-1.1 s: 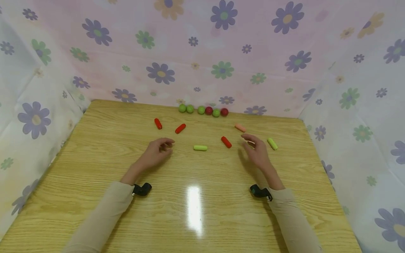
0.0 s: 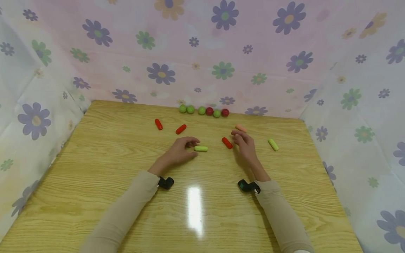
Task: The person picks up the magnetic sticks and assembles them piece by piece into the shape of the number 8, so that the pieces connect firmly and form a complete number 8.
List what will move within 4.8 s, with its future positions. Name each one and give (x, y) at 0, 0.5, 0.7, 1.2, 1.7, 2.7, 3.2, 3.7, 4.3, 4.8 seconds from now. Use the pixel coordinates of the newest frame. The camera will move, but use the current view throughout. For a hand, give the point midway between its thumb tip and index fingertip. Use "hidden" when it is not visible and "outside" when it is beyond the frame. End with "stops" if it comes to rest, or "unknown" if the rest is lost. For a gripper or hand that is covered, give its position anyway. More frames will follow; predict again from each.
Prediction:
yellow-green magnetic stick: (201, 149) (201, 149) (202, 148) (205, 140) (208, 131) (204, 128) (204, 129) (203, 129) (201, 134) (201, 133)
dark red magnetic ball: (225, 112) (225, 112) (225, 112) (225, 112) (225, 112) (225, 113) (225, 115) (228, 113) (224, 123) (223, 127)
left hand: (202, 148) (204, 149) (204, 148) (208, 141) (209, 132) (206, 127) (206, 127) (205, 128) (203, 133) (203, 133)
right hand: (238, 133) (237, 129) (236, 128) (240, 118) (237, 111) (230, 112) (230, 114) (231, 111) (228, 122) (227, 125)

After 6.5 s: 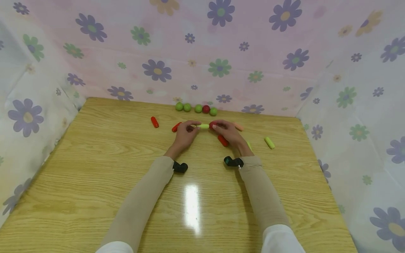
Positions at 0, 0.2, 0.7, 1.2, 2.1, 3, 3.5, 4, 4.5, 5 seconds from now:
left hand: (204, 126) (204, 126) (202, 125) (201, 125) (201, 126) (198, 127) (195, 127) (191, 128) (185, 122) (182, 115)

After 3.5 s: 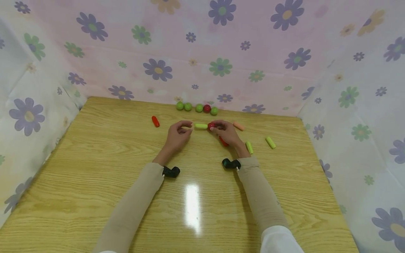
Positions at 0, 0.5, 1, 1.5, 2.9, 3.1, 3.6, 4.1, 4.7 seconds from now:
green magnetic ball: (180, 105) (180, 105) (180, 105) (180, 105) (180, 107) (179, 110) (177, 111) (185, 111) (191, 129)
left hand: (196, 127) (192, 127) (186, 122) (182, 115) (186, 108) (185, 109) (183, 110) (190, 109) (196, 128)

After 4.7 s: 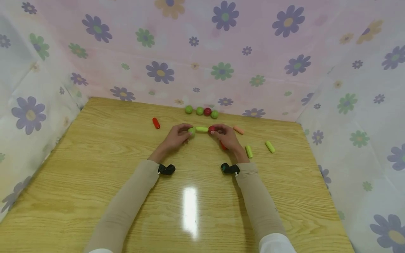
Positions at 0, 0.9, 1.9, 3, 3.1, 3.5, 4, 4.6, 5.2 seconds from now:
left hand: (196, 130) (195, 128) (196, 127) (195, 127) (195, 128) (195, 127) (193, 131) (180, 128) (177, 124)

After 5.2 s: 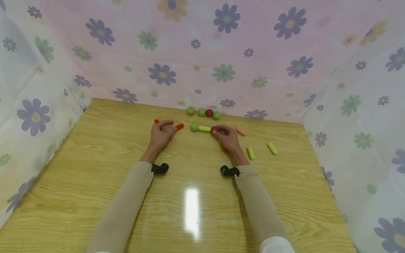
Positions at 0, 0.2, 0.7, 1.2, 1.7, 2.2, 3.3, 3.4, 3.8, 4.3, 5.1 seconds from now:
red magnetic stick: (178, 127) (179, 127) (177, 127) (177, 127) (178, 125) (184, 132) (192, 136) stops
left hand: (179, 125) (179, 125) (182, 127) (181, 127) (181, 126) (186, 132) (196, 136) stops

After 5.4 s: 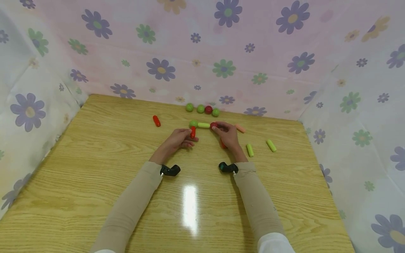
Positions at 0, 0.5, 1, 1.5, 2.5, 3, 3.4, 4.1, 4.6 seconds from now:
green magnetic ball: (190, 108) (190, 108) (190, 108) (190, 108) (190, 107) (185, 111) (184, 118) (184, 133) (186, 140)
left hand: (196, 132) (189, 132) (185, 128) (185, 118) (196, 106) (192, 110) (190, 118) (190, 134) (192, 141)

